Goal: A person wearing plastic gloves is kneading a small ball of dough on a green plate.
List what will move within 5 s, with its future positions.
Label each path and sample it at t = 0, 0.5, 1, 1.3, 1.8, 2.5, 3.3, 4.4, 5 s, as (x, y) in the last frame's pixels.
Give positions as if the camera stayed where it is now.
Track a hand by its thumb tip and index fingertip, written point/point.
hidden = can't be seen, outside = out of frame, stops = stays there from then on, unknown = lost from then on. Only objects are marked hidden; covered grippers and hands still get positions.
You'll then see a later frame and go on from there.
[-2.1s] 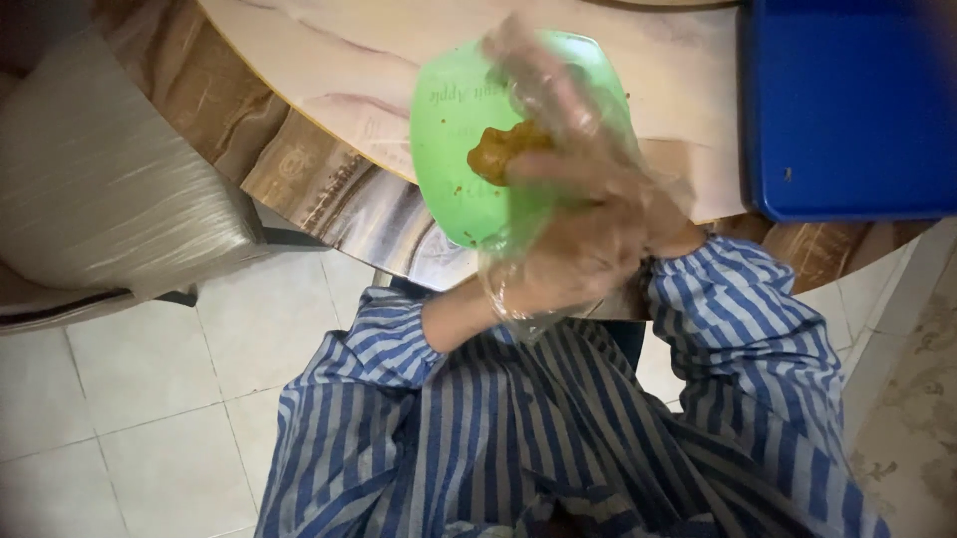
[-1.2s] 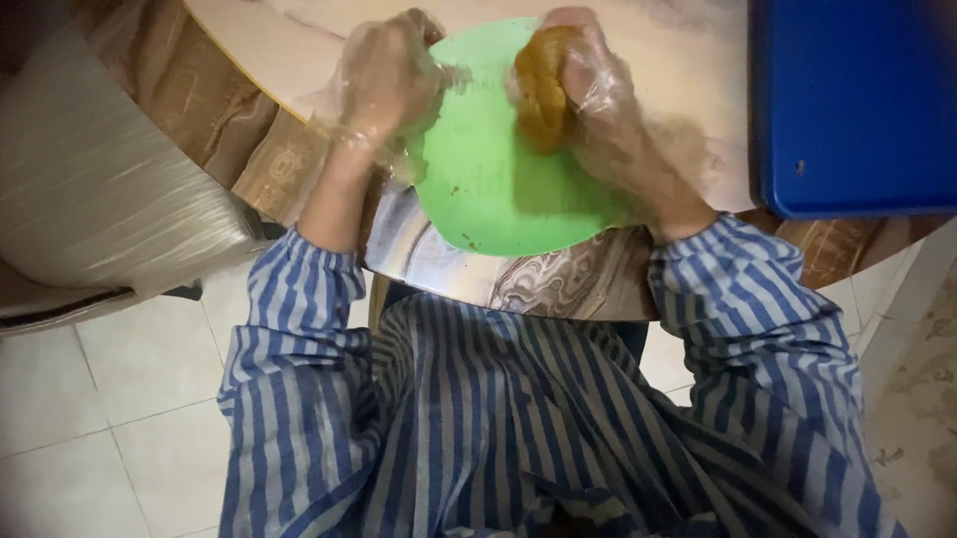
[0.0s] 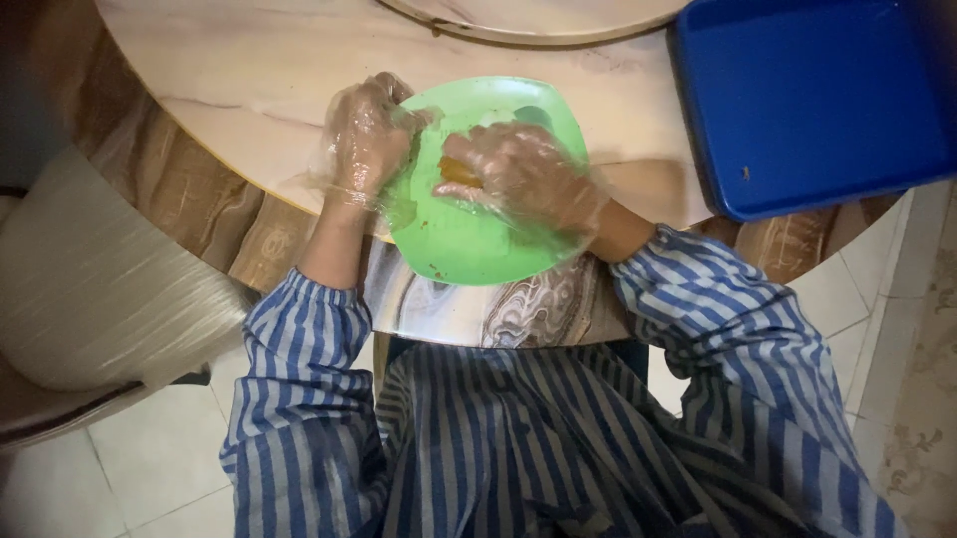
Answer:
orange-brown dough ball: (467, 170) (471, 185) (472, 197) (479, 161) (487, 181) (474, 183) (463, 201) (485, 213) (486, 183)
right hand: (473, 200)/(461, 150) (444, 228)/(423, 174) (445, 188)/(440, 193) (491, 128)/(481, 136) (469, 222)/(478, 162) (455, 197)/(475, 171) (449, 239)/(441, 176) (471, 249)/(480, 193) (462, 195)/(488, 187)

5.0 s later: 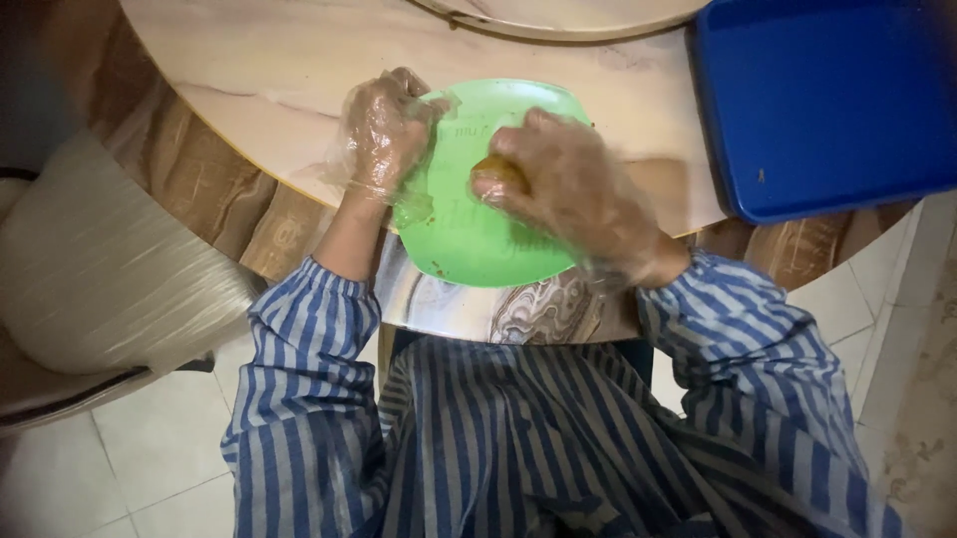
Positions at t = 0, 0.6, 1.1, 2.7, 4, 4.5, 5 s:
orange-brown dough ball: (501, 176) (483, 184) (518, 137) (498, 178) (469, 186) (503, 170) (467, 212)
left hand: (448, 98)/(423, 114) (444, 88)/(422, 106) (445, 94)/(420, 105) (444, 94)/(422, 102) (445, 85)/(426, 89) (443, 85)/(424, 92) (450, 83)/(425, 100)
right hand: (477, 188)/(502, 180) (462, 221)/(473, 167) (493, 156)/(489, 113) (479, 194)/(474, 117) (463, 216)/(440, 163) (511, 154)/(525, 130) (451, 210)/(468, 192)

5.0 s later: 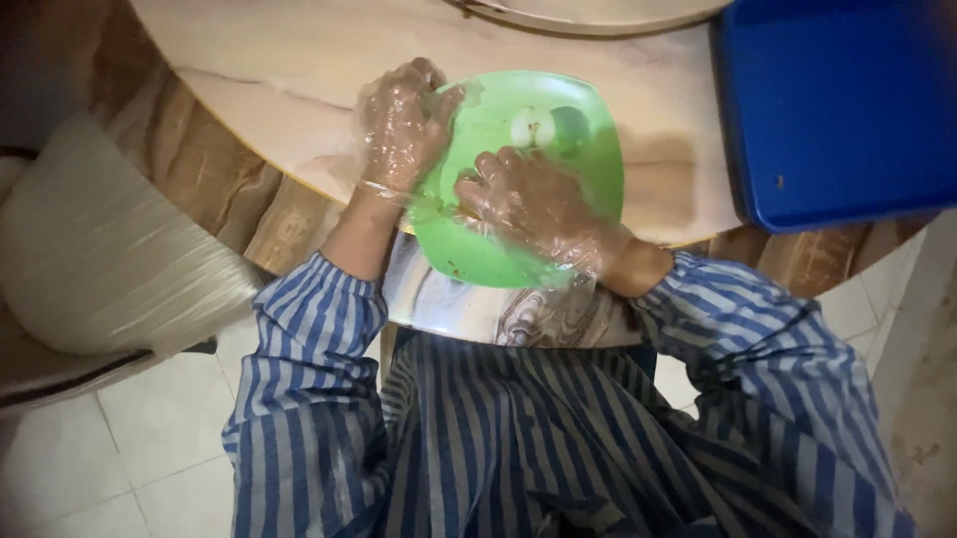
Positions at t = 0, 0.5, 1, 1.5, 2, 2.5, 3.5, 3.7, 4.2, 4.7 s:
orange-brown dough ball: (478, 212) (505, 176) (513, 189) (525, 182) (526, 174) (525, 173) (529, 178) (519, 178) (512, 185) (519, 177)
left hand: (467, 80)/(440, 95) (462, 85)/(437, 99) (471, 108)/(452, 76) (520, 205)/(499, 187) (506, 178)/(510, 136) (512, 199)/(522, 139) (518, 181)/(493, 161) (507, 172)/(485, 149) (524, 226)/(506, 134) (498, 194)/(483, 192)
right hand: (463, 210)/(480, 191) (470, 207)/(505, 176) (552, 235)/(536, 161) (535, 200)/(534, 165) (529, 219)/(517, 151) (517, 211)/(515, 150) (535, 221)/(523, 139) (536, 240)/(494, 160) (505, 223)/(486, 148) (514, 199)/(510, 152)

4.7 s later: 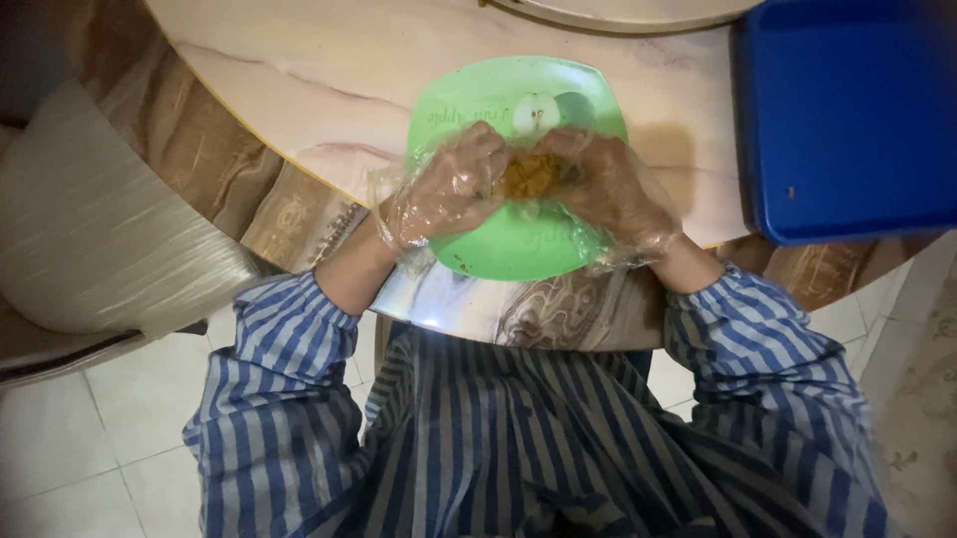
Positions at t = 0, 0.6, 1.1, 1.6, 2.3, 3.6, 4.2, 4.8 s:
orange-brown dough ball: (529, 175) (517, 193) (525, 173) (467, 180) (520, 154) (508, 165) (546, 177) (508, 164)
left hand: (507, 191)/(491, 189) (517, 187)/(494, 186) (507, 176)/(504, 159) (447, 173)/(460, 165) (449, 175)/(454, 164) (472, 129)/(466, 131) (549, 201)/(542, 157) (508, 194)/(506, 149)
right hand: (523, 197)/(521, 149) (527, 197)/(511, 155) (525, 166)/(522, 152) (461, 217)/(462, 173) (537, 152)/(504, 124) (495, 214)/(470, 122) (576, 166)/(566, 141) (504, 175)/(506, 110)

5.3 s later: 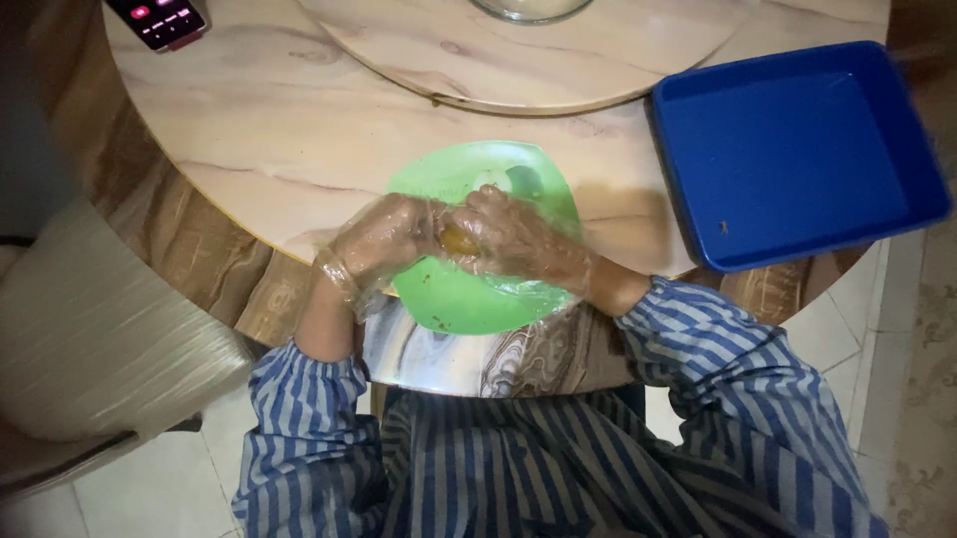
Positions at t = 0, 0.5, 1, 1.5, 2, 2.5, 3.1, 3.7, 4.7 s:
orange-brown dough ball: (461, 239) (461, 240) (461, 239) (467, 241) (465, 239) (455, 240) (449, 246) (475, 213) (481, 234)
left hand: (444, 248)/(453, 240) (438, 248)/(442, 244) (440, 249)/(444, 240) (430, 216)/(434, 217) (428, 215)/(437, 214) (426, 216)/(437, 208) (412, 206)/(419, 206) (413, 208)/(425, 205) (488, 253)/(477, 219)
right hand: (450, 263)/(443, 222) (457, 255)/(457, 224) (456, 258)/(456, 224) (475, 283)/(459, 229) (464, 265)/(443, 216) (451, 252)/(429, 208) (433, 258)/(451, 232) (449, 243)/(460, 194) (485, 267)/(488, 228)

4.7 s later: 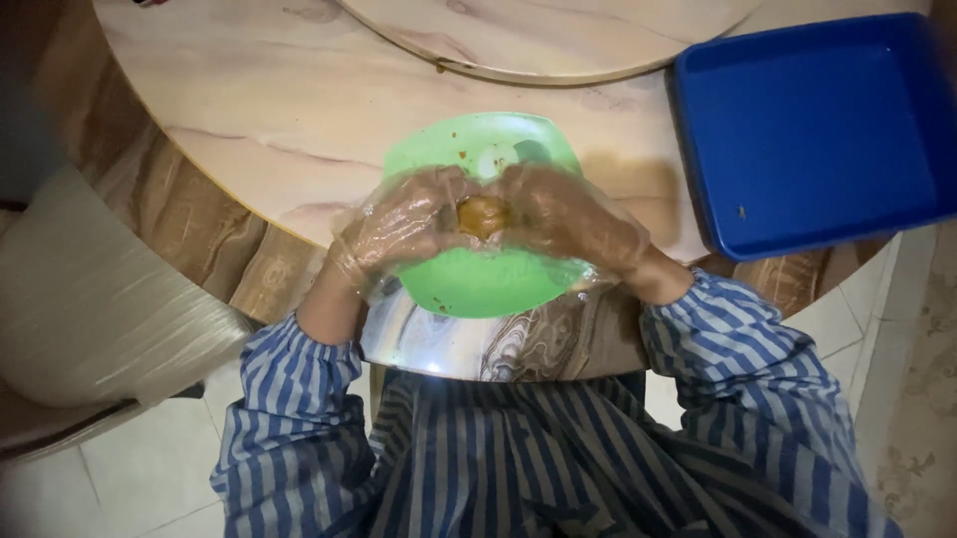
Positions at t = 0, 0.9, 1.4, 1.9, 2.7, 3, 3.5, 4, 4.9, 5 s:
orange-brown dough ball: (483, 215) (490, 221) (494, 225) (487, 231) (490, 223) (481, 222) (483, 220) (495, 242) (489, 226) (487, 225)
left hand: (489, 236)/(478, 199) (467, 259)/(477, 183) (472, 227)/(476, 207) (483, 243)/(472, 226) (472, 223)/(462, 229) (469, 215)/(464, 219) (452, 247)/(417, 254) (462, 255)/(466, 257) (454, 220)/(464, 210) (464, 220)/(464, 221)
right hand: (485, 251)/(490, 209) (532, 229)/(490, 179) (528, 231)/(503, 212) (516, 214)/(513, 180) (491, 252)/(475, 223) (487, 254)/(478, 216) (507, 250)/(506, 200) (589, 277)/(481, 202) (516, 168)/(466, 199) (508, 193)/(481, 176)

